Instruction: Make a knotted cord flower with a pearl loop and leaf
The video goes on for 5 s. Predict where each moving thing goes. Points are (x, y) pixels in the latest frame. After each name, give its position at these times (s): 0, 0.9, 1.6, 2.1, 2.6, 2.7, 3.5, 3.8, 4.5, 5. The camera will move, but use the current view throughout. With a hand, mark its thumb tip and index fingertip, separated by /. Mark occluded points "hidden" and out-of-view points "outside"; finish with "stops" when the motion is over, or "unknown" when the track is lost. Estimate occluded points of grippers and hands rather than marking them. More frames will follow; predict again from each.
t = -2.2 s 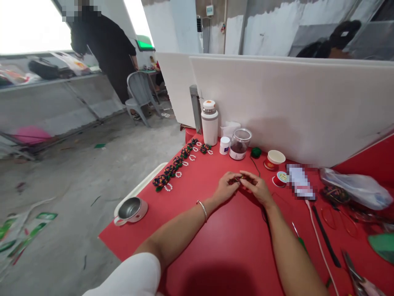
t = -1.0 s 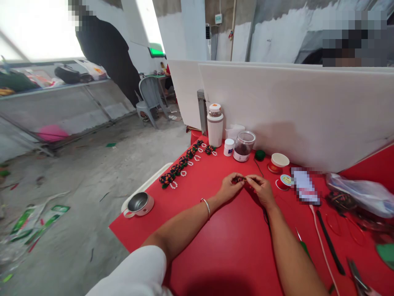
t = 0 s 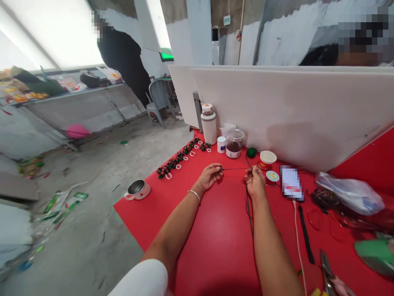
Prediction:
knotted cord flower: (219, 170) (213, 188) (215, 191) (214, 185) (216, 174) (217, 174) (217, 172) (215, 166) (217, 164) (216, 168)
thin red cord: (235, 169) (233, 197) (223, 205) (229, 185) (237, 187) (237, 189) (228, 167) (229, 168) (232, 176) (226, 181)
left hand: (221, 168)/(220, 166) (213, 187)/(213, 185) (216, 190)/(214, 191) (212, 180)/(213, 180) (213, 168)/(215, 172) (214, 168)/(217, 170) (217, 166)/(217, 169) (212, 162)/(211, 165) (216, 163)/(214, 159) (229, 180)/(232, 174)
right hand: (253, 163)/(252, 167) (286, 189)/(282, 203) (230, 196)/(233, 206) (327, 196)/(329, 209) unknown

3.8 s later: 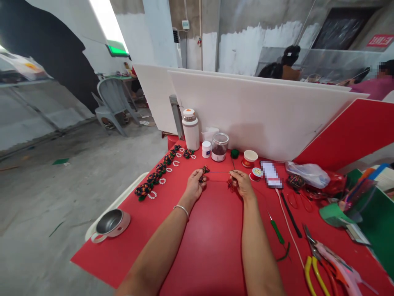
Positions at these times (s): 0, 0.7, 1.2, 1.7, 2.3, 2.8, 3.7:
thin red cord: (221, 172) (225, 179) (220, 185) (222, 182) (222, 183) (220, 180) (218, 180)
left hand: (204, 169)/(201, 172) (208, 169)/(203, 166) (224, 184)/(225, 177) (222, 181)/(220, 186) (218, 177)/(222, 178) (220, 177)/(221, 177) (217, 180)/(220, 182)
right hand: (230, 171)/(231, 175) (247, 167)/(244, 170) (218, 178)/(218, 183) (228, 171)/(228, 177) (229, 175)/(227, 177) (222, 176)/(218, 177) (218, 180)/(216, 181)

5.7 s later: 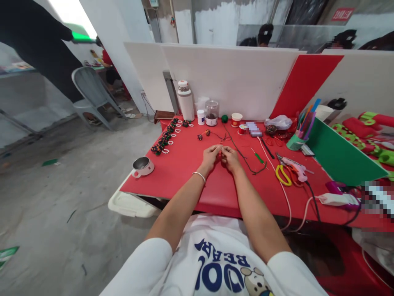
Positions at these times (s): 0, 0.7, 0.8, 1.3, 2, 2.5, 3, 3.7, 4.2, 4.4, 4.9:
thin red cord: (221, 148) (220, 136) (222, 134) stops
right hand: (221, 144)/(221, 151) (222, 135)/(219, 136) (223, 135)/(221, 137) (224, 133)/(224, 138) (233, 128)/(230, 136) (223, 133)/(223, 138) (228, 131)/(228, 138) (230, 129)/(232, 140) (223, 135)/(225, 134) stops

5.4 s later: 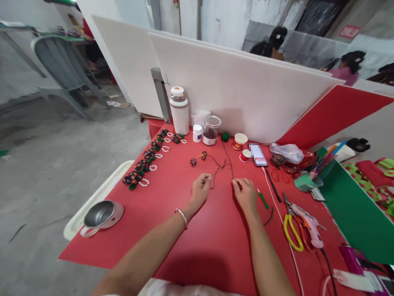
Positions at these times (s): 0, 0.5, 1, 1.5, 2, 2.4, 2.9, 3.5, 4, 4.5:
thin red cord: (215, 173) (209, 169) (207, 172) (215, 181) (215, 182) (216, 181) (217, 183) (217, 183) (217, 180) (217, 179)
left hand: (212, 176)/(212, 179) (215, 179)/(216, 183) (214, 180)/(215, 183) (219, 184)/(217, 188) (219, 185)/(218, 188) (218, 184)/(216, 188) (219, 186)/(218, 190) (220, 187)/(219, 191) (217, 182)/(217, 186) (217, 182)/(216, 185)
right hand: (235, 180)/(233, 180) (213, 152)/(210, 148) (227, 191)/(225, 188) (223, 180)/(221, 184) (219, 184)/(219, 180) (229, 178)/(226, 176) (221, 182)/(219, 186) (222, 182)/(221, 189) (235, 176)/(230, 183) (230, 178)/(228, 186)

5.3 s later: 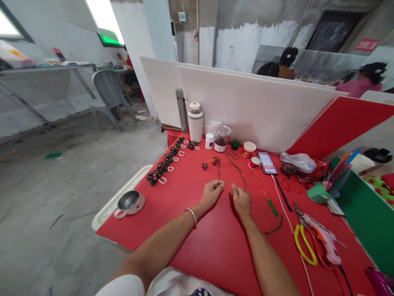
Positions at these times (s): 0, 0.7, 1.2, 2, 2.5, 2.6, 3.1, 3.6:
right hand: (232, 184)/(232, 195) (228, 186)/(226, 188) (229, 184)/(232, 196) (227, 185)/(226, 188) (240, 181)/(235, 185) (233, 183)/(232, 185) (228, 185)/(227, 185) (229, 184)/(228, 190)

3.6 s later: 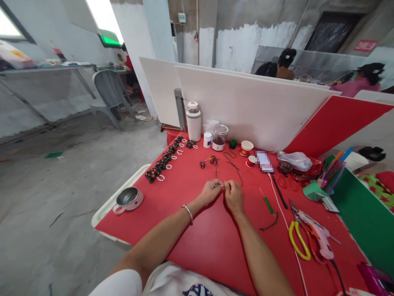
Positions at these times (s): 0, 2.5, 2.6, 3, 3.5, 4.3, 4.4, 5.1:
thin red cord: (223, 185) (217, 177) (218, 175) (219, 177) (220, 179) stops
left hand: (226, 185)/(222, 188) (221, 179)/(219, 182) (220, 178)/(218, 181) (220, 177)/(218, 181) (222, 181)/(221, 183) stops

